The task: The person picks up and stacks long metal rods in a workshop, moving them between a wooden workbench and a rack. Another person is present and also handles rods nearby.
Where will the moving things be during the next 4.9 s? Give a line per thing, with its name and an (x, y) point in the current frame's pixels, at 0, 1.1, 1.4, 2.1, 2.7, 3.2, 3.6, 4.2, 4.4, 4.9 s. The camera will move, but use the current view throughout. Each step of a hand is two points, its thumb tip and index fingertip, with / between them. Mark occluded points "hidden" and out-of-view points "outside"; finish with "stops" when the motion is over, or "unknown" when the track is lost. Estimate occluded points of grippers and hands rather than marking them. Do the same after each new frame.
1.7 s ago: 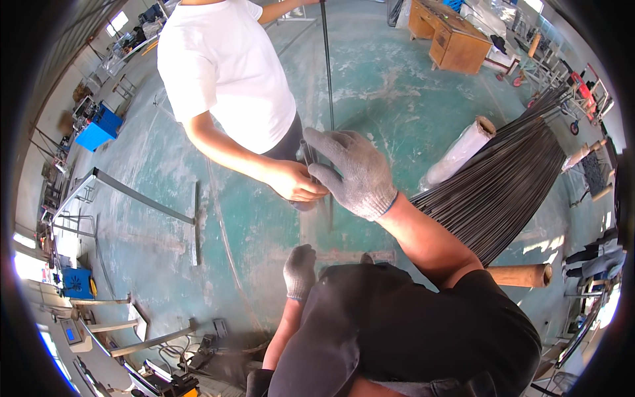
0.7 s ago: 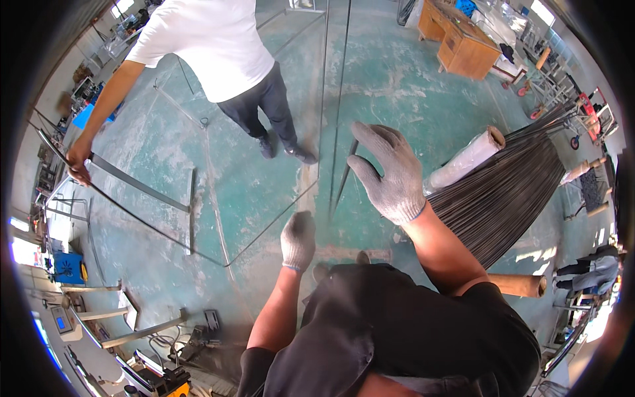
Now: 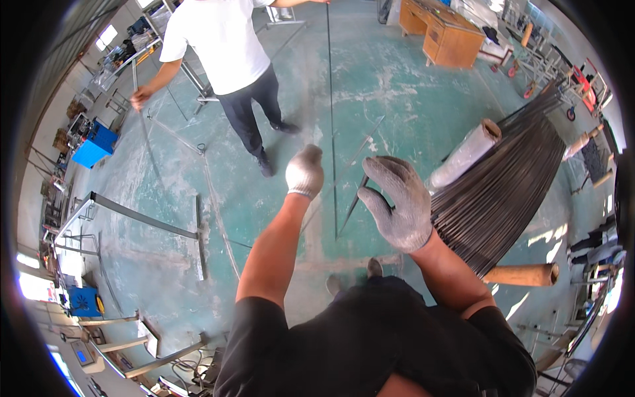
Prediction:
long U-shaped dark metal rod: (298, 234) (350, 160) (340, 218) (320, 183) (324, 179) (321, 169) (322, 167) (343, 192) (343, 192) (342, 230)
long U-shaped dark metal rod: (333, 149) (339, 149) (338, 177) (336, 208) (339, 199) (338, 185) (333, 158) (346, 183) stops
left hand: (318, 156)/(318, 153) (359, 180)/(361, 179) (330, 202)/(334, 198) (326, 215)/(327, 213) (335, 215)/(334, 213) (336, 223)/(339, 210) (337, 218)/(336, 204) (308, 258)/(302, 247) (309, 273)/(305, 266) (334, 247)/(329, 236)
right hand: (365, 192)/(369, 163) (404, 189)/(414, 172) (379, 188)/(386, 165) (333, 195)/(332, 175) (335, 190)/(338, 166) (334, 196)/(333, 175) (334, 185)/(331, 160) (368, 235)/(370, 226) (355, 257)/(355, 254) (339, 240)/(336, 246)

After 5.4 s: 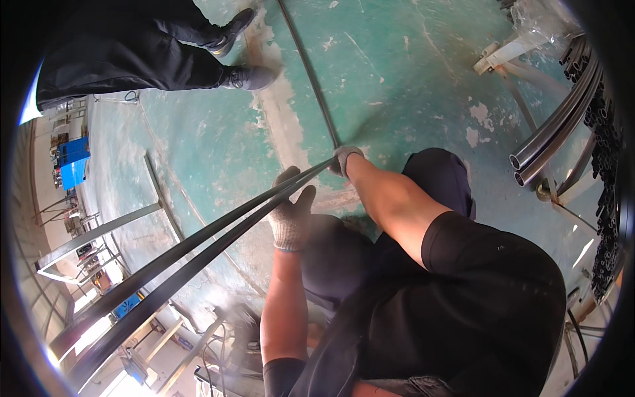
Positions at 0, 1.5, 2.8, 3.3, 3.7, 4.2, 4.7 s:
left hand: (309, 190)/(293, 170) (259, 367)/(260, 353) unknown

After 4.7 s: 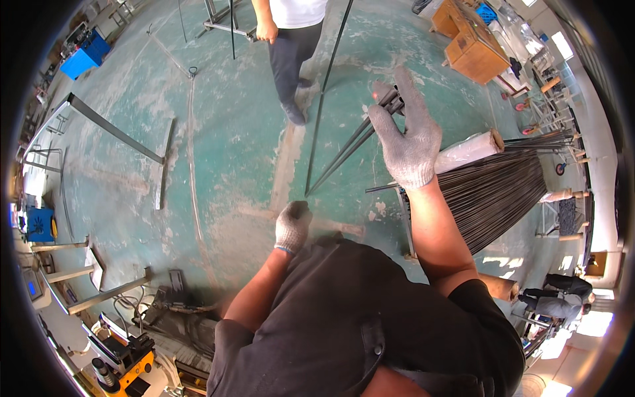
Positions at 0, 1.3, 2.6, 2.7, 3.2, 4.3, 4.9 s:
long U-shaped dark metal rod: (337, 156) (351, 150) (349, 156) (350, 156) (350, 144) (290, 209) (251, 216)
long U-shaped dark metal rod: (319, 109) (340, 87) (338, 88) (338, 88) (339, 90) (328, 114) (339, 104)
left hand: (309, 213)/(306, 206) (311, 203)/(311, 195) (309, 209)/(308, 201) (309, 209)/(308, 201) (311, 208)/(309, 200) (271, 238)/(267, 233) (233, 266)/(236, 269)
right hand: (376, 107)/(398, 68) (369, 116)/(390, 76) (370, 116)/(395, 75) (371, 115)/(395, 75) (371, 115)/(396, 74) (369, 110)/(394, 71) (355, 137)/(365, 106)

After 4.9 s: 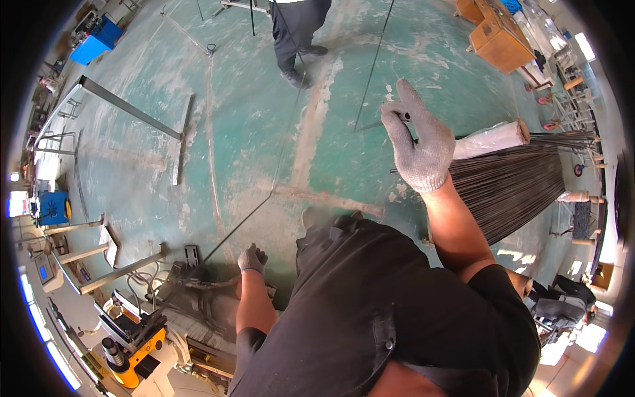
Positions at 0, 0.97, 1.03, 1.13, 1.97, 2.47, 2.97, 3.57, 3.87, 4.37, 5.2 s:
long U-shaped dark metal rod: (272, 192) (241, 197) (238, 191) (240, 180) (241, 159) (280, 171) (298, 159) (307, 169) (318, 168) (310, 180) (357, 120)
long U-shaped dark metal rod: (369, 79) (341, 35) (325, 21) (495, 13) stops
left hand: (251, 243)/(254, 246) (125, 252)/(136, 259) (125, 250)/(134, 257) (135, 248)/(143, 250) (139, 279)/(142, 275) (102, 246)/(105, 238) (89, 230)/(91, 219) (93, 235)/(94, 228) (91, 222)/(91, 218) (101, 218)/(100, 215) (107, 159)/(111, 155)
right hand: (390, 113)/(401, 82) (463, 68)/(479, 56) (446, 53)/(472, 42) (313, 7)/outside outside (424, 1)/(411, 9) (438, 38)/(423, 44) (438, 30)/(427, 34) (430, 31)/(421, 34) (430, 36)/(421, 40) (464, 65)/(452, 65)

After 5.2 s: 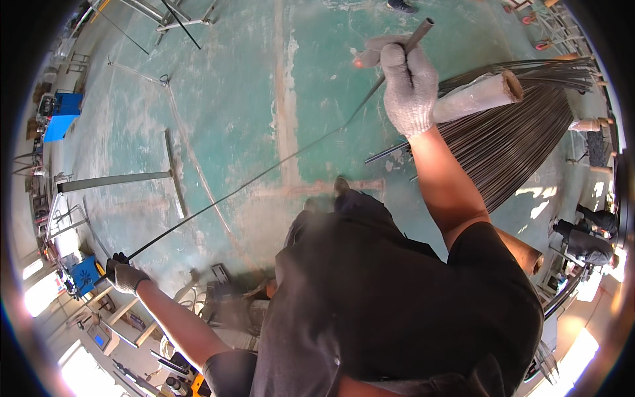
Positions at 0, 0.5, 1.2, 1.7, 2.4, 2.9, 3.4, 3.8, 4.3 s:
long U-shaped dark metal rod: (283, 161) (267, 148) outside outside outside hidden hidden hidden hidden
left hand: (110, 260)/(112, 253) (117, 224)/(121, 220) (100, 63)/(108, 61) outside unknown
right hand: (390, 45)/(376, 47) (349, 52)/(342, 61) outside outside outside outside unknown

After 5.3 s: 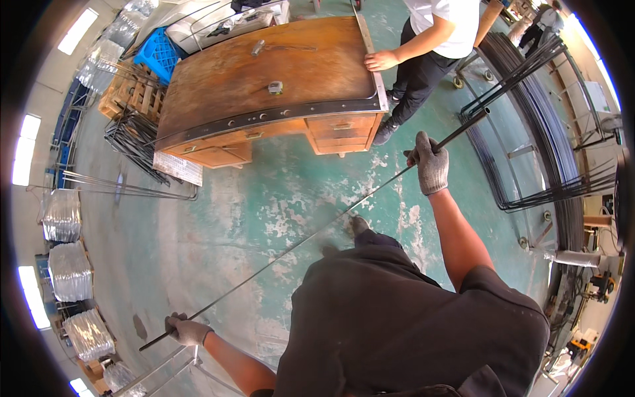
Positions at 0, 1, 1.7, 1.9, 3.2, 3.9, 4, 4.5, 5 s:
long U-shaped dark metal rod: (308, 238) (306, 239) (308, 241) (308, 241) (305, 239) (303, 238) (301, 239) (299, 245) (297, 249)

